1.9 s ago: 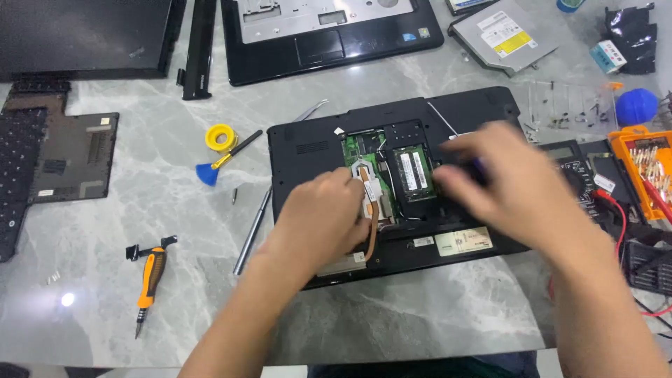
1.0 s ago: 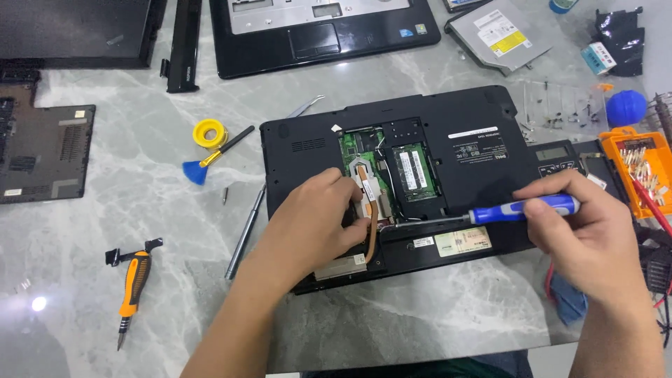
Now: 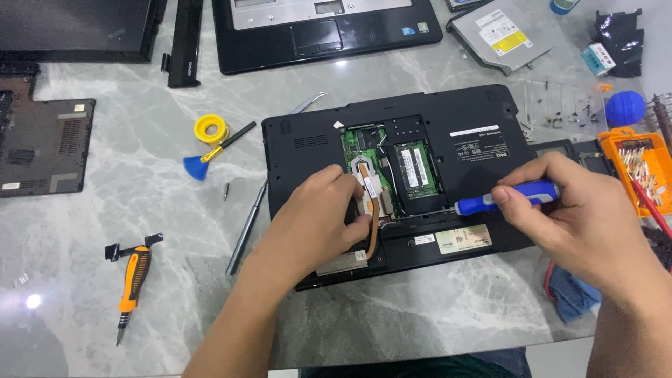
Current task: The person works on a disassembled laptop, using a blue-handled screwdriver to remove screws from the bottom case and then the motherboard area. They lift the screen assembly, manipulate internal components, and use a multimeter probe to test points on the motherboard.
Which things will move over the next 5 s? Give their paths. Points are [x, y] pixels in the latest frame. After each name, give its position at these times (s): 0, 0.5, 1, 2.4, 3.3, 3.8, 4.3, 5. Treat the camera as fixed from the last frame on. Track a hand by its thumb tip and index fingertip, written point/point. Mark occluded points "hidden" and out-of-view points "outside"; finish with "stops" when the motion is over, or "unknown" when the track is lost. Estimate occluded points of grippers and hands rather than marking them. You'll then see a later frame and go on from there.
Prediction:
blue-handled screwdriver: [483, 204] [473, 200] [442, 201] [521, 158] [514, 172] stops
heatsink with copper heat pipe: [372, 202] [370, 201] [372, 202] [373, 200] [372, 202] [376, 202] [383, 203] [394, 203]
left hand: [367, 216]/[356, 200] [367, 216]/[353, 206] [366, 218]/[354, 209] [366, 219]/[358, 206] [363, 221]/[359, 199] [369, 232]/[362, 196] [346, 279]/[339, 268] [381, 272]/[367, 261]
right hand: [500, 196]/[506, 195] [488, 200]/[500, 187] [420, 217]/[455, 182] [547, 157]/[568, 158] [382, 145]/[381, 154] [373, 150]/[382, 168] [364, 149]/[399, 169] [368, 142]/[408, 162]

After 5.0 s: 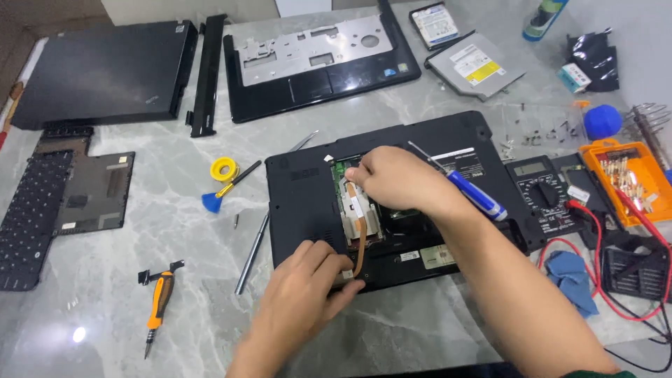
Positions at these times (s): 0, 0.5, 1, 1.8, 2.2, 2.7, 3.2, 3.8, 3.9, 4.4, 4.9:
blue-handled screwdriver: [462, 184] [462, 184] [462, 184] [462, 184] [462, 184] [462, 184] [462, 184] [513, 169] [518, 170] [560, 202] [560, 208]
heatsink with copper heat pipe: [359, 219] [362, 220] [380, 207] [141, 139] [87, 183] [97, 185] [101, 194] stops
black Dell laptop: [393, 202] [393, 202] [393, 202] [393, 202] [393, 202] [393, 202] [393, 202] [395, 202] [394, 204] [394, 236] [393, 244]
left hand: [360, 280]/[346, 271] [361, 279]/[349, 265] [381, 277]/[365, 247] [133, 194]/[129, 180] [73, 228]/[66, 214] [79, 229]/[74, 215] [98, 225]/[85, 206] [272, 235]/[279, 240] [276, 232]/[279, 244] [290, 260]/[271, 260] [311, 247]/[270, 261]
right hand: [346, 170]/[379, 185] [350, 170]/[376, 193] [368, 151]/[392, 171] [399, 191]/[416, 200] [504, 278]/[511, 287] [486, 270]/[492, 278] [499, 240]/[507, 241] [530, 183]/[528, 186] [537, 181]/[527, 198] [578, 214]/[541, 219] [562, 211]/[527, 217]

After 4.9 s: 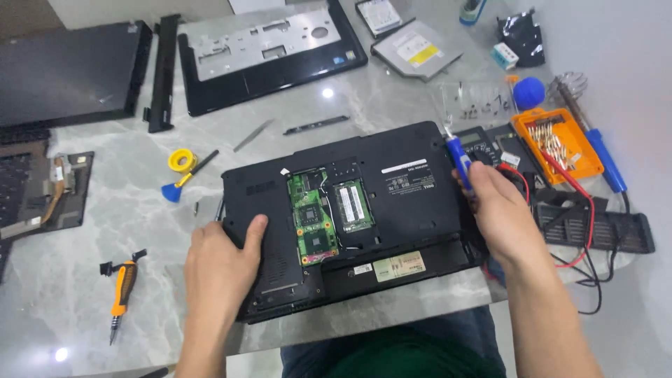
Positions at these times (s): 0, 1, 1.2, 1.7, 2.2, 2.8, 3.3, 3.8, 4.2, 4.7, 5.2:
blue-handled screwdriver: [458, 153] [579, 164] [590, 167] [595, 164] [574, 164] [537, 181] [501, 194] [542, 203] [556, 210] [520, 206] [517, 206]
black Dell laptop: [346, 216] [346, 194] [351, 190] [368, 233] [380, 264] [368, 243] [364, 246] [363, 240] [358, 238] [349, 222] [347, 200]
left hand: [259, 217]/[225, 236] [158, 257]/[192, 245] [163, 284]/[186, 257] [156, 367]/[200, 305] [147, 355]/[183, 280] [230, 312]/[222, 301] [245, 323]/[235, 273] [211, 327]/[213, 247] [205, 300]/[180, 197] [176, 199]/[178, 107] [179, 83]/[144, 69]
right hand: [474, 163]/[451, 174] [575, 192]/[538, 176] [581, 196]/[549, 162] [572, 195]/[551, 189] [561, 193]/[502, 215] [532, 204]/[514, 204] [512, 216]/[499, 214] [537, 222]/[530, 224] [501, 234]/[542, 229] [512, 229]/[528, 228] [511, 227]/[527, 226]

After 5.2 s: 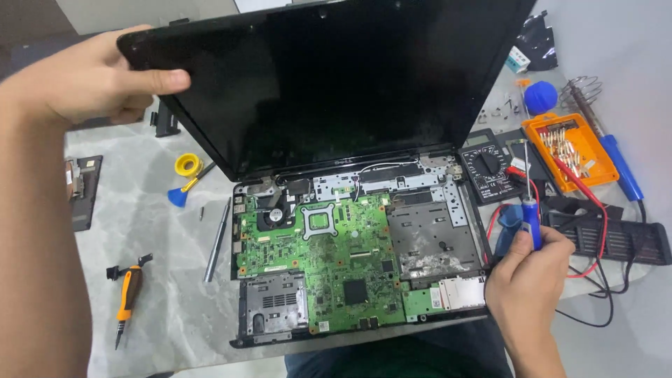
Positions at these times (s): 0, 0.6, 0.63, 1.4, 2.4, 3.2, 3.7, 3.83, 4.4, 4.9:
blue-handled screwdriver: [530, 213] [529, 214] [528, 213] [510, 214] [533, 140] [447, 144] [451, 140] [447, 139] [443, 144] hidden
black Dell laptop: [355, 205] [354, 194] [354, 193] [352, 192] [350, 186] [342, 183] [342, 181] [341, 181] [346, 183] [348, 186]
left hand: [188, 86]/[154, 72] [224, 52]/[203, 83] [224, 52]/[203, 83] [208, 74]/[230, 107] [211, 100]/[227, 116] [217, 107]/[226, 112] [223, 102]/[224, 115] [224, 103]/[225, 114] [228, 103]/[227, 114] [228, 104]/[218, 106]
right hand: [525, 236]/[541, 234] [525, 235]/[539, 232] [524, 234]/[539, 232] [509, 237]/[523, 230] [569, 119]/[564, 127] [466, 88]/[457, 120] [475, 80]/[462, 118] [471, 80]/[460, 117] [462, 87]/[453, 122] [442, 346]/[440, 286]

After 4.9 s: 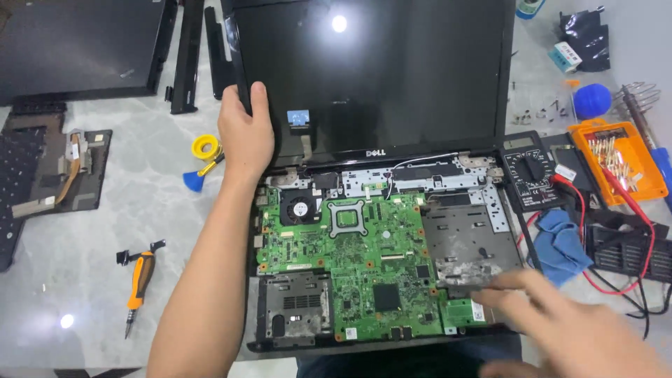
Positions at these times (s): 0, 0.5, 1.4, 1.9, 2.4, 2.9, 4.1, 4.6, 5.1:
blue-handled screwdriver: hidden hidden hidden [589, 26] outside [425, 141] [377, 86] outside outside
black Dell laptop: [378, 184] [375, 188] [365, 182] [356, 118] [365, 85] [379, 92] [359, 79] [359, 81] [354, 78]
thin black and white antenna wires: hidden hidden hidden hidden [356, 109] [356, 109] [341, 103] [344, 108] [334, 106]
left hand: [256, 86]/[241, 87] [201, 88]/[248, 71] [218, 96]/[217, 85] [192, 93]/[240, 72] [207, 91]/[249, 100] [216, 80]/[255, 111] [207, 83]/[250, 106] [215, 89]/[250, 107] [209, 89]/[249, 107]
right hand: [479, 364]/[477, 299] [502, 341]/[498, 307] [545, 279]/[522, 235] [535, 95]/[547, 74] [512, 12]/outside [398, 108]/[408, 109] [403, 60]/[384, 66] [394, 51]/[383, 64] [354, 49]/[373, 63]

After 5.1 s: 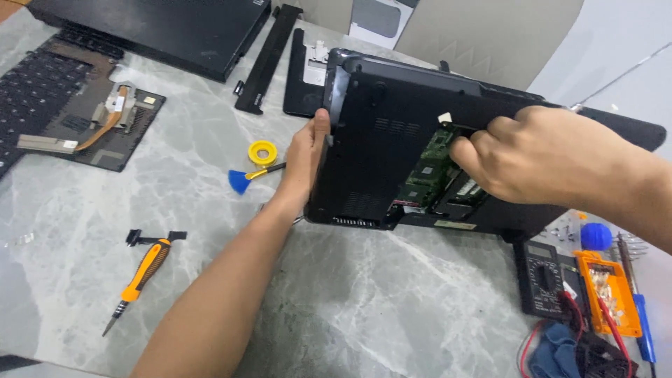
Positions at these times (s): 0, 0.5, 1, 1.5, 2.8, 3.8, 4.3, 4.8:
blue-handled screwdriver: [583, 104] [548, 150] [517, 193] [509, 179] [516, 194] [546, 279] [478, 245] [479, 224]
thin black and white antenna wires: [452, 181] [451, 194] [487, 162] [494, 152] [487, 164] [479, 230] [486, 177] [465, 191]
right hand: [483, 140]/[498, 159] [501, 183]/[497, 212] [479, 172]/[506, 169] [481, 151]/[513, 148] [487, 170]/[490, 166] [506, 258]/[498, 248] [454, 230]/[524, 190] [450, 193]/[467, 196]

